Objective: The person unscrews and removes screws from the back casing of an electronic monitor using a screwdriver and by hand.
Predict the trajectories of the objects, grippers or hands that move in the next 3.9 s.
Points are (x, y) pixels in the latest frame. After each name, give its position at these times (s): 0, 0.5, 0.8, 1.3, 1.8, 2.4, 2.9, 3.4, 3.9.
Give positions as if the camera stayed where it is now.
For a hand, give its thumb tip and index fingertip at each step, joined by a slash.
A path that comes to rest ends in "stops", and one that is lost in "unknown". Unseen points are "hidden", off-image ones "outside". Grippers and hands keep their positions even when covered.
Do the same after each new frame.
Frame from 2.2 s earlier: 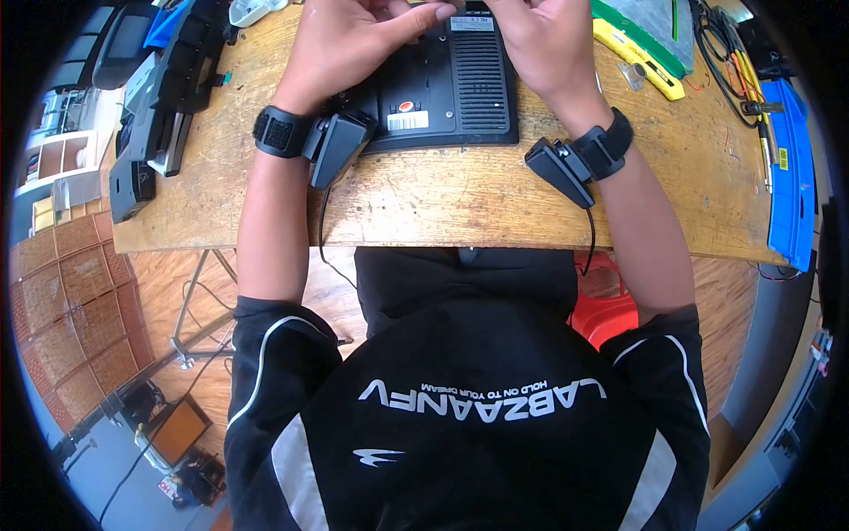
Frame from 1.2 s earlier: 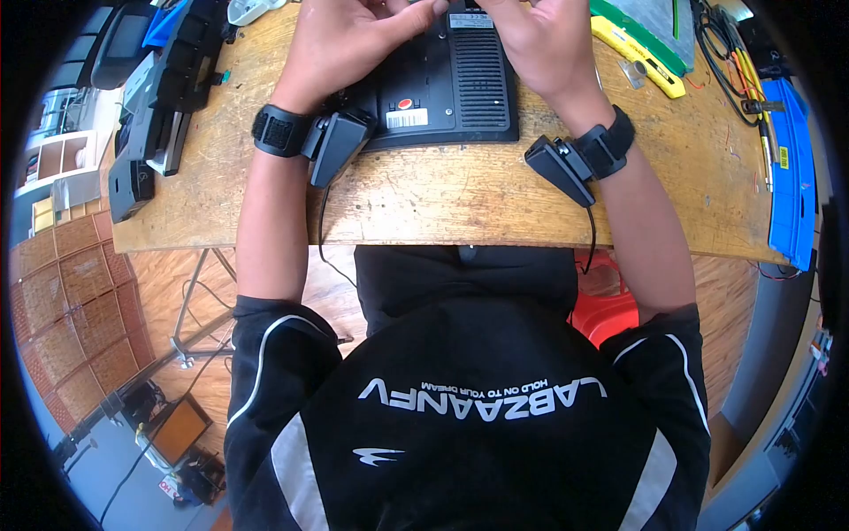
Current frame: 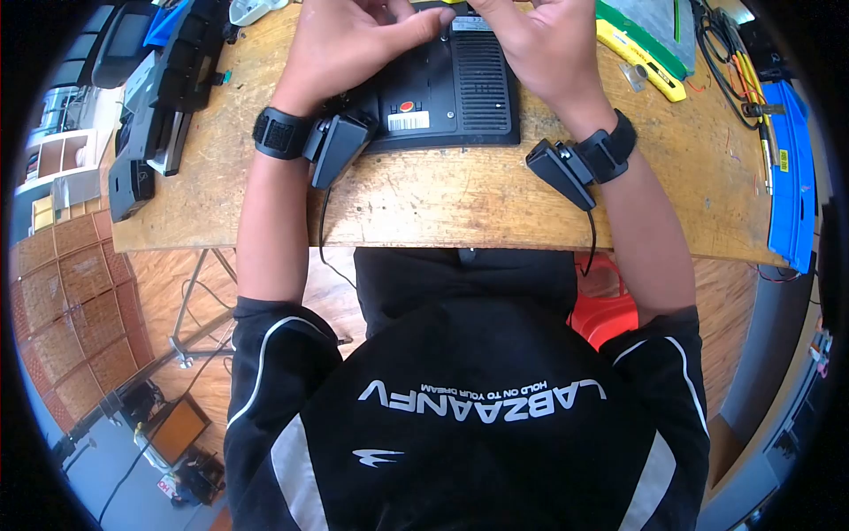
green and yellow screwdriver: (451, 3) outside outside (446, 23) (444, 21) (445, 11) (446, 3) outside outside
left hand: (444, 7)/outside (443, 11)/outside (444, 14)/outside (433, 6)/outside outside outside (438, 0)/outside (438, 12)/outside (442, 12)/outside

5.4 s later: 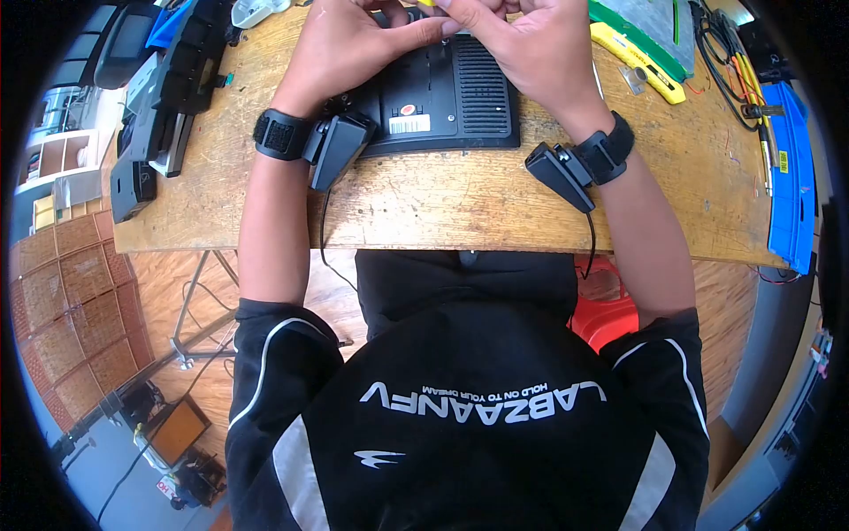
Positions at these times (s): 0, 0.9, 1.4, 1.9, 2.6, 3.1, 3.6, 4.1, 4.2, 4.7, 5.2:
right hand: outside outside outside (431, 0)/outside outside outside outside outside/(521, 2) outside/(519, 6) outside/(526, 9) outside

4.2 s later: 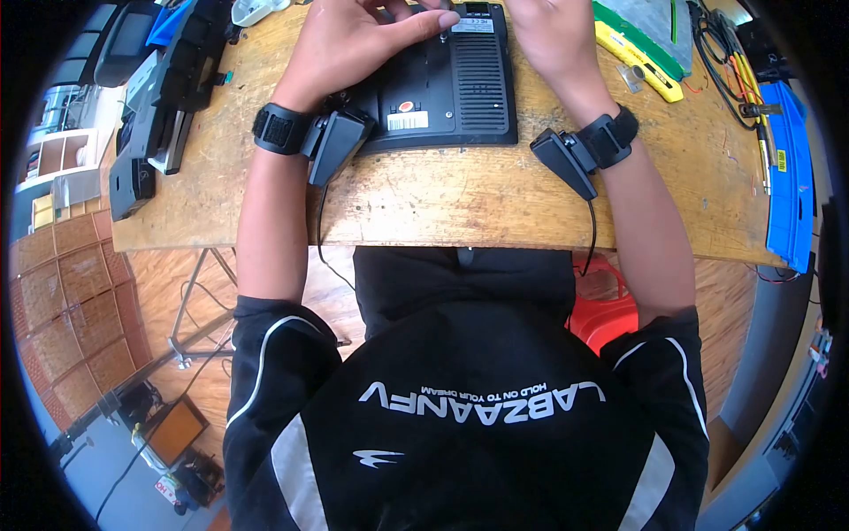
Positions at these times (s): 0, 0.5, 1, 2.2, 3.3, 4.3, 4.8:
left hand: (446, 18)/(431, 16) (446, 17)/(427, 17) (448, 18)/(429, 15) (448, 38)/(433, 37) (444, 34)/(434, 34) (278, 30)/(273, 28) (288, 11)/(278, 14)
right hand: outside/(518, 4) outside/(525, 7) outside outside outside outside outside

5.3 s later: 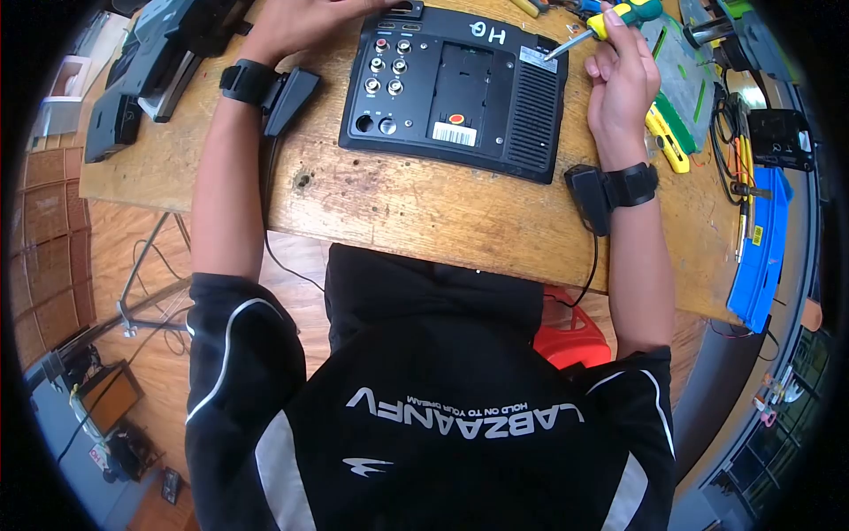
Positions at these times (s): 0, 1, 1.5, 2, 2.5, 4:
black monitor: (458, 90) (454, 72) (453, 71) (453, 72) (454, 71) (459, 80)
green and yellow screwdriver: (605, 23) (568, 41) (563, 41) (555, 49) (557, 51) (562, 59)
left hand: outside (403, 4)/outside (402, 4)/outside outside (496, 82)/(506, 60) (505, 109)/(502, 86)
right hand: (619, 22)/(617, 29) (550, 55)/(558, 33) (546, 55)/(559, 15) (532, 57)/(546, 13) (544, 67)/(546, 22) (534, 87)/(541, 42)

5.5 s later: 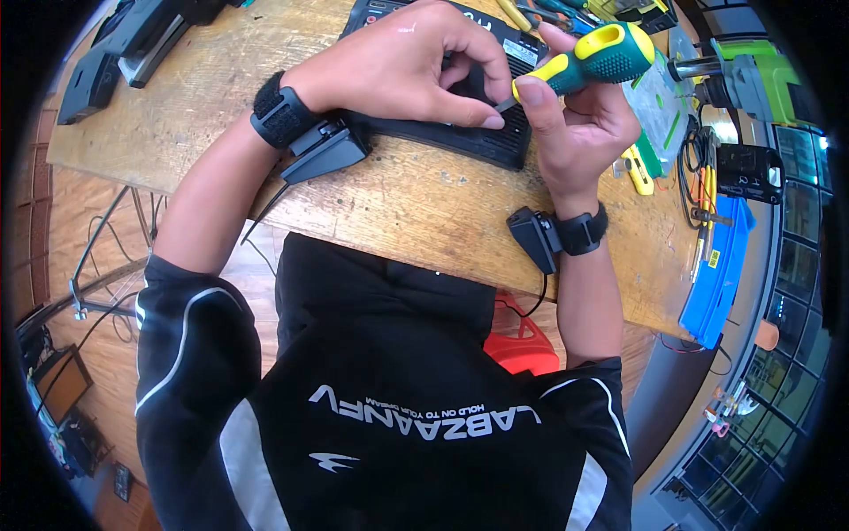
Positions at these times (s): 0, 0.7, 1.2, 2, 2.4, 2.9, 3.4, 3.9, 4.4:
green and yellow screwdriver: (568, 72) (551, 66) (575, 79) (590, 69) (587, 70) (590, 67) (593, 67) (592, 67) (578, 62)
left hand: (487, 112)/(484, 96) (492, 116)/(481, 98) (462, 120)/(482, 108) (467, 117)/(477, 102) (470, 124)/(472, 106) outside outside outside (364, 21)/(347, 37)
right hand: (521, 84)/(561, 30) (519, 84)/(552, 35) (552, 85)/(555, 41) (602, 55)/(584, 32) (598, 55)/(579, 31) (595, 50)/(576, 31) (601, 48)/(580, 27) (600, 47)/(582, 26) (566, 54)/(579, 29)

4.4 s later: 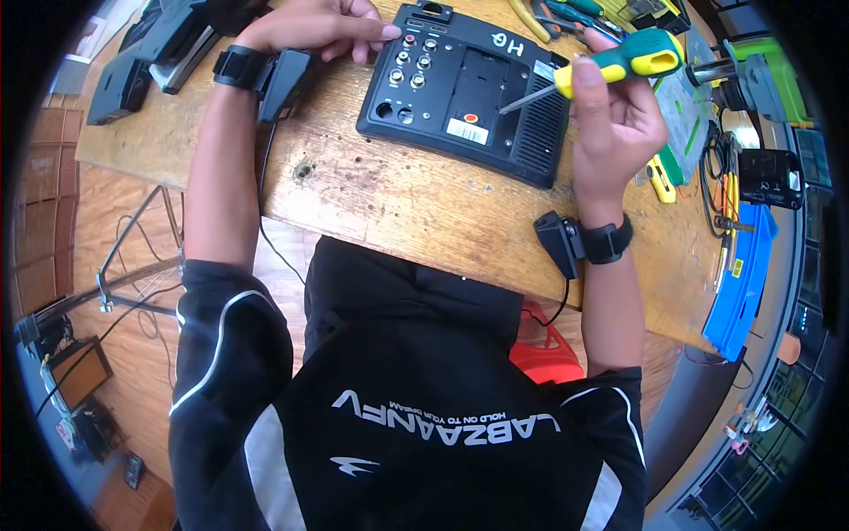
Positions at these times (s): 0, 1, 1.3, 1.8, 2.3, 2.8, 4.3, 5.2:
black monitor: (472, 92) (485, 104) (485, 116) (487, 118) (482, 116) (482, 117) (491, 121) (491, 121)
green and yellow screwdriver: (593, 72) (593, 66) (596, 63) (581, 55) (541, 30) (530, 12) (522, 14) (495, 15)
left hand: (389, 35)/(374, 51) (423, 37)/(411, 19) (423, 53)/(418, 31) (435, 41)/(432, 21) (470, 43)/(489, 29) (472, 53)/(489, 45) (491, 60)/(483, 47) (470, 58)/(468, 42)
right hand: (580, 64)/(592, 38) (582, 58)/(595, 36) (582, 55)/(596, 34) (566, 55)/(580, 24) (520, 43)/(536, 9) (501, 20)/outside (504, 35)/outside (512, 33)/(505, 4)

